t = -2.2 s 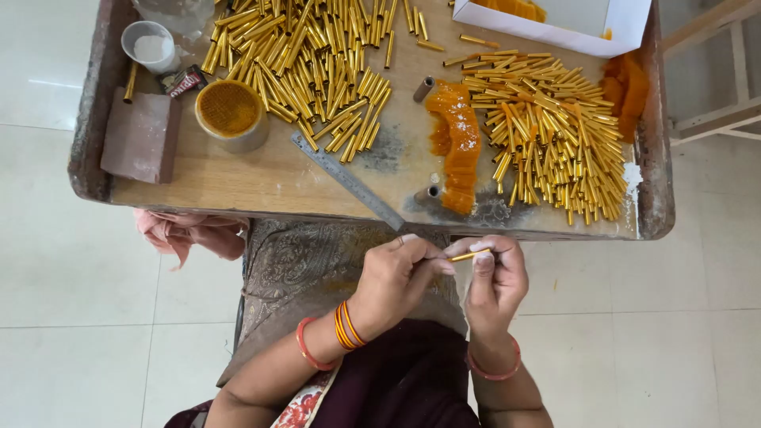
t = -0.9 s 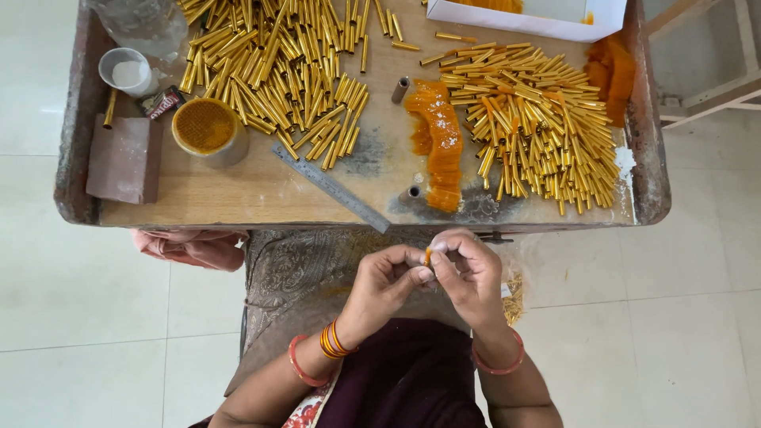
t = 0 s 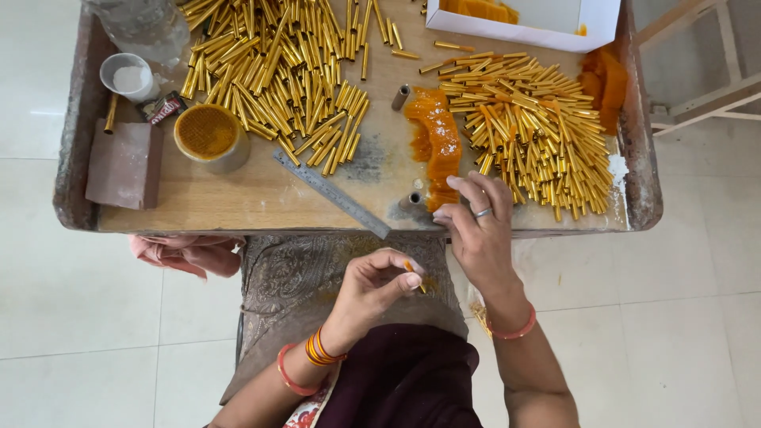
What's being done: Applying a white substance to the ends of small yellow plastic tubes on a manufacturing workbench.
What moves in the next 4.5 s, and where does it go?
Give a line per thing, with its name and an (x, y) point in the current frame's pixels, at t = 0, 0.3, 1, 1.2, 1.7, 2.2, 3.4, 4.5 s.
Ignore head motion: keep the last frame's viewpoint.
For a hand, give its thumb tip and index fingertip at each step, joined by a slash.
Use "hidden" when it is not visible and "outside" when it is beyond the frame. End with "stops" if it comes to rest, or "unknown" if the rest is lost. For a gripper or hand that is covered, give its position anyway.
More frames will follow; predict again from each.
gold tube: (415, 277) (422, 267) (435, 216) (440, 233) (435, 210) hidden hidden (416, 207)
left hand: (415, 277)/(414, 271) (404, 268)/(407, 257) (407, 271)/(405, 243) (403, 259)/(404, 233) (420, 278)/(409, 273) (367, 156)/(354, 149) (373, 190)/(367, 183) (413, 267)/(441, 282)
right hand: (443, 214)/(445, 210) (429, 278)/(430, 258) (430, 220)/(437, 211) (453, 226)/(451, 221) (439, 212)/(449, 204) (398, 211)/(413, 195) (403, 221)/(422, 203) (422, 209)/(432, 194)

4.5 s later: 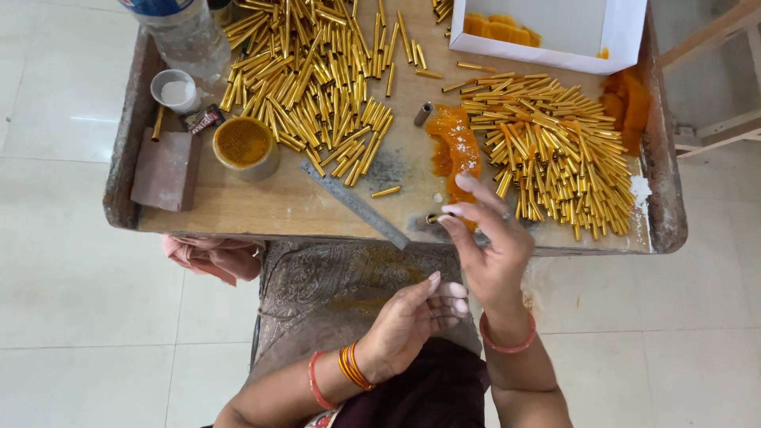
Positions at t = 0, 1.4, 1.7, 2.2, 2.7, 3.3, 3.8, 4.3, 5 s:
gold tube: (438, 218) (426, 287) (417, 284) (419, 289) (409, 265) (412, 250) (411, 250) (415, 259) (423, 285)
left hand: (431, 276)/(459, 293) (421, 289)/(421, 280) (409, 286)/(407, 269) (410, 278)/(411, 276) (390, 263)/(380, 232) (389, 254)/(373, 229) (389, 254)/(372, 227) (386, 258)/(377, 240) (395, 278)/(411, 253)
right hand: (443, 220)/(454, 205) (428, 306)/(434, 286) (424, 297)/(425, 279) (423, 303)/(416, 281) (419, 275)/(418, 260) (422, 266)/(422, 249) (420, 263)/(421, 249) (426, 272)/(426, 255) (431, 299)/(430, 284)

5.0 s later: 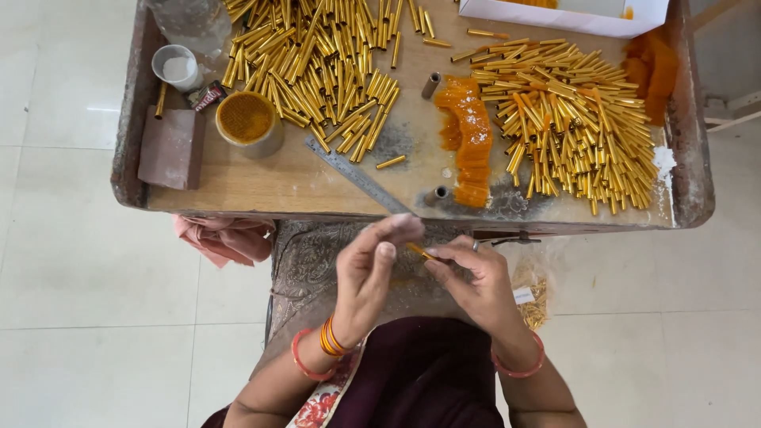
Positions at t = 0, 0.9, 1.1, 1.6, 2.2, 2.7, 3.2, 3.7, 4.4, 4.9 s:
gold tube: (422, 253) (430, 264) (444, 255) hidden hidden hidden hidden hidden hidden hidden
gold tube: hidden hidden hidden hidden (469, 242) (416, 198) (373, 146) stops
short dark metal cylinder: (439, 194) (439, 194) (439, 194) (439, 194) (439, 194) (439, 194) (439, 187) (382, 165) stops
left hand: (390, 241)/(407, 217) (373, 233)/(412, 204) (356, 207)/(386, 191) (381, 165)/(400, 136) (467, 246)/(473, 205) (417, 202)/(414, 193) (449, 197)/(446, 149) (463, 211)/(464, 159) (474, 246)/(449, 181) (473, 243)/(453, 157)
right hand: (430, 267)/(429, 251) (439, 273)/(424, 274) (454, 271)/(443, 267) (492, 174)/(499, 162) (486, 149)/(486, 139) (498, 177)/(498, 167) (471, 197)/(482, 187) (467, 187)/(475, 147) stops

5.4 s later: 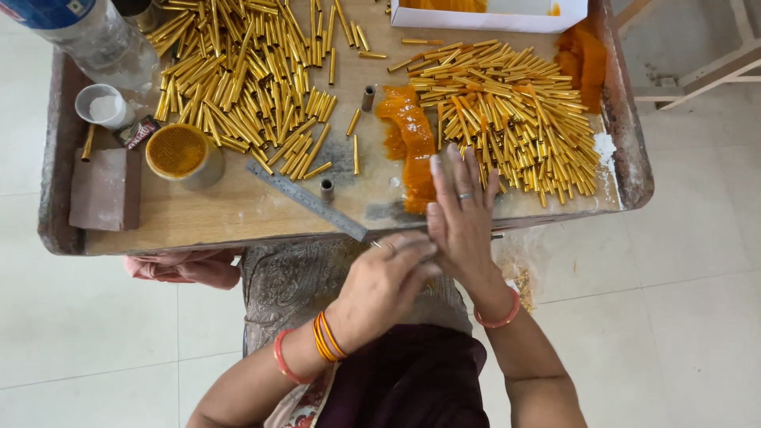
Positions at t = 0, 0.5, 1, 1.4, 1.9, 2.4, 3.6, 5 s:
left hand: (443, 293)/(429, 262) (431, 213)/(417, 180) (431, 213)/(416, 176) (424, 200)/(403, 177) (379, 190)/(379, 137) (423, 268)/(426, 243) (420, 285)/(410, 256) (384, 221)/(381, 163)
right hand: (428, 204)/(431, 161) (471, 210)/(476, 165) (501, 231)/(489, 207) (478, 215)/(487, 182) (470, 183)/(474, 140) (433, 189)/(438, 170) (427, 213)/(434, 198) (503, 215)/(493, 168)

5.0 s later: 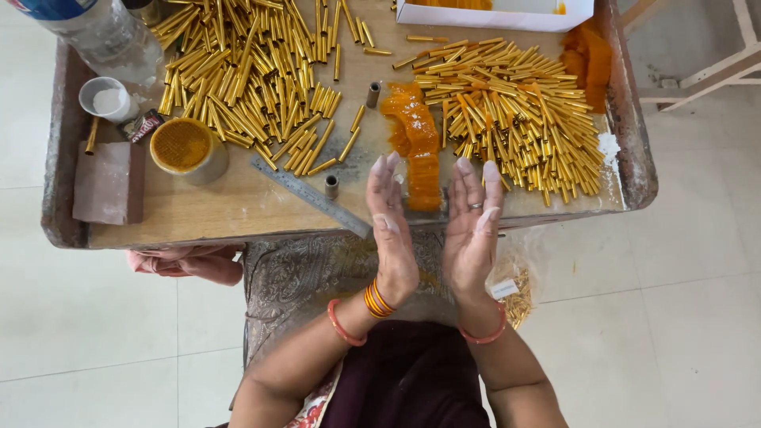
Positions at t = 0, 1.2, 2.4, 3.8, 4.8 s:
gold tube: (350, 144) hidden (304, 120) (434, 261) (439, 252)
left hand: (383, 215)/(379, 158) (360, 143)/(359, 121) (295, 124)/(301, 89) (428, 268)/(427, 220) (436, 259)/(430, 210)
right hand: (501, 210)/(490, 164) (470, 220)/(475, 177) (632, 142)/(635, 144) (440, 192)/(436, 179) (440, 189)/(436, 179)

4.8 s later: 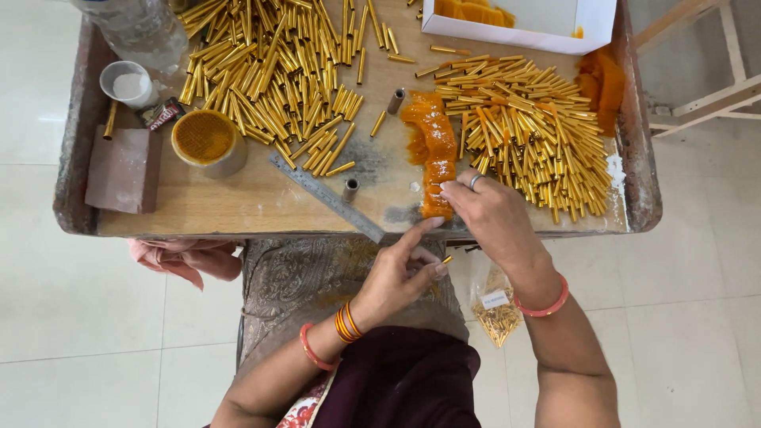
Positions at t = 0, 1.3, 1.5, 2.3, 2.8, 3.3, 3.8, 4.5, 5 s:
gold tube: (445, 262) (408, 245) (402, 250) (400, 261) (402, 261) (399, 261) (403, 257) (406, 211) (430, 249)
small orange film piece: hidden (411, 268) (413, 272) (435, 259) (426, 258) hidden hidden hidden hidden
left hand: (441, 269)/(437, 219) (403, 273)/(407, 256) (400, 262)/(398, 261) (393, 266)/(381, 241) (398, 265)/(393, 258) (393, 262)/(391, 254) (390, 265)/(385, 260) (369, 265)/(374, 254) (416, 260)/(408, 255)
right hand: (450, 199)/(447, 189) (421, 281)/(425, 277) (423, 273)/(415, 267) (435, 258)/(432, 253) (424, 259)/(423, 251) (409, 261)/(401, 246) (411, 262)/(415, 246) (401, 213)/(410, 207) (439, 245)/(439, 240)

